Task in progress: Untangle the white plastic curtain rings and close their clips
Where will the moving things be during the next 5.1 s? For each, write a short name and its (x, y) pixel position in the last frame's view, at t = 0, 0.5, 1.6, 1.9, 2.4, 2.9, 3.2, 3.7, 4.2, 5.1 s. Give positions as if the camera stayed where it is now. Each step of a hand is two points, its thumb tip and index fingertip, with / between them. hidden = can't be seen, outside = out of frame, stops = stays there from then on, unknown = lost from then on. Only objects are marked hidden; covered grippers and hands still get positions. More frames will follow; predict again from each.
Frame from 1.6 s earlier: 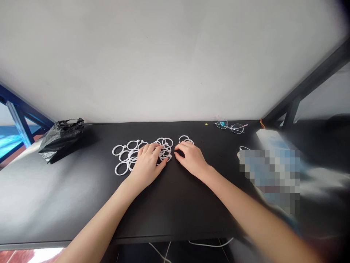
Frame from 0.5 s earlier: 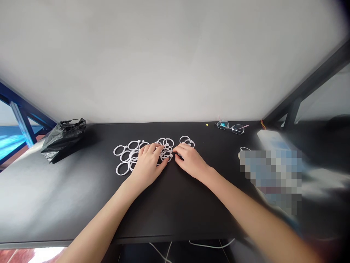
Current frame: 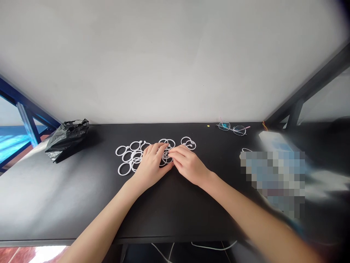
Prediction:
white plastic curtain ring: (167, 156) (165, 159) (173, 161) (172, 160) (172, 158) (172, 159) (172, 159) (172, 158) (172, 155) (167, 155)
left hand: (170, 161)/(171, 146) (171, 158)/(178, 154) (172, 157)/(175, 164) (172, 157)/(176, 164) (178, 164)/(179, 156) (179, 167)/(178, 148) (180, 166)/(181, 156) (179, 165)/(182, 152) (176, 158)/(179, 151) (174, 159)/(173, 150)
right hand: (175, 156)/(166, 161) (172, 160)/(167, 163) (172, 156)/(170, 156) (171, 155)/(174, 155) (173, 152)/(174, 152) (173, 153)/(174, 154) (174, 152)/(173, 155) (176, 151)/(176, 157) (176, 150)/(176, 154) (180, 146)/(179, 150)

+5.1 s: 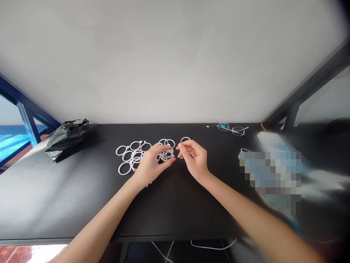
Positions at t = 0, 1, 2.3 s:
white plastic curtain ring: (167, 154) (168, 159) (168, 161)
left hand: (174, 158)/(173, 150) (171, 163)/(175, 159) (171, 163)/(174, 165)
right hand: (180, 146)/(179, 149) (173, 156)/(173, 160) (171, 159)/(170, 164)

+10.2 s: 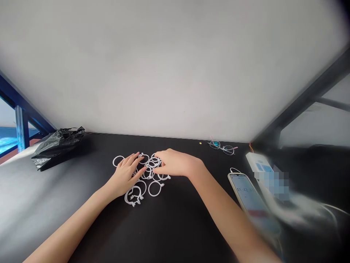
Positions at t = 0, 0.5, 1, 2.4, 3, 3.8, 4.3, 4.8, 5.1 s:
white plastic curtain ring: hidden hidden (155, 167) (144, 167) (140, 165) (140, 167) (140, 167) hidden hidden
pile of white curtain rings: (148, 169) (153, 174) (155, 175) (157, 172) stops
left hand: (145, 169)/(145, 158) (150, 172)/(152, 161) (152, 173)/(155, 165) (148, 172)/(151, 169) (143, 170)/(144, 170) (147, 169)/(147, 159) (141, 160)/(144, 169) (134, 157)/(138, 162) (127, 154)/(131, 158)
right hand: (158, 174)/(160, 168) (162, 173)/(161, 171) (163, 172)/(160, 172) (145, 172)/(152, 172) (139, 166)/(150, 171) (147, 159)/(157, 167) (144, 167)/(144, 166) (144, 182)/(145, 180) (125, 213)/(131, 204)

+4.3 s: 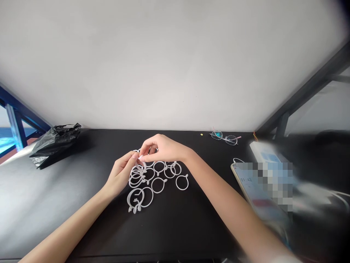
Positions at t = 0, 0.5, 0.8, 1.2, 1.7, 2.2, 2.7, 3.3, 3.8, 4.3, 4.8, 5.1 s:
white plastic curtain ring: hidden (130, 195) (125, 194) (133, 179) (146, 154) (166, 144) (163, 152) hidden hidden hidden hidden hidden
white plastic curtain ring: hidden hidden (182, 153) (182, 153) (182, 153) (182, 153) (182, 153) (184, 153) (161, 150) (145, 162) (145, 156) (146, 158)
left hand: (138, 154)/(143, 164) (131, 152)/(136, 156) (123, 149)/(129, 153) (124, 148)/(129, 153) (144, 159)/(143, 157) (136, 152)/(137, 151) (133, 184)/(131, 157) (145, 182)/(147, 156) (159, 161)/(160, 146) (146, 160)/(145, 165) (146, 155)/(140, 167) (146, 157)/(143, 168)
right hand: (141, 161)/(142, 160) (143, 177)/(144, 175) (125, 208)/(131, 199) (138, 181)/(140, 184) (151, 159)/(155, 155) (166, 146)/(171, 148) (166, 159)/(162, 157) (183, 151)/(181, 149) (160, 148)/(161, 151) (151, 157)/(150, 156) (149, 156)/(141, 151) (140, 155)/(140, 155)

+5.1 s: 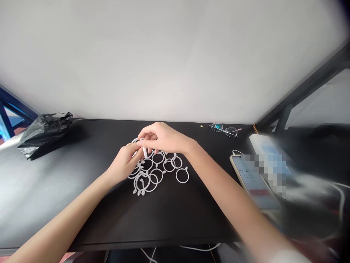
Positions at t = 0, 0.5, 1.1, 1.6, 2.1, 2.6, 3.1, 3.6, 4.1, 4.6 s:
white plastic curtain ring: (144, 149) (145, 145) (143, 146) (141, 142) stops
white plastic curtain ring: (142, 183) (142, 183) (142, 183) (142, 183) (142, 183) (151, 173) (155, 164) (151, 154) (147, 154) (148, 152)
left hand: (144, 148)/(141, 160) (148, 149)/(150, 142) (150, 150)/(149, 141) (148, 148)/(145, 137) (149, 154)/(148, 144) (150, 151)/(151, 144) (153, 153)/(160, 147) (148, 157)/(159, 149) (155, 156)/(157, 154) (151, 150)/(152, 149)
right hand: (137, 146)/(138, 146) (139, 142)/(142, 142) (137, 138)/(143, 143) (150, 139)/(148, 136) (155, 177)/(162, 174) (165, 166)/(166, 166) (158, 161)/(162, 161) (156, 154)/(160, 154) (149, 151)/(159, 152) (159, 153)/(162, 153)

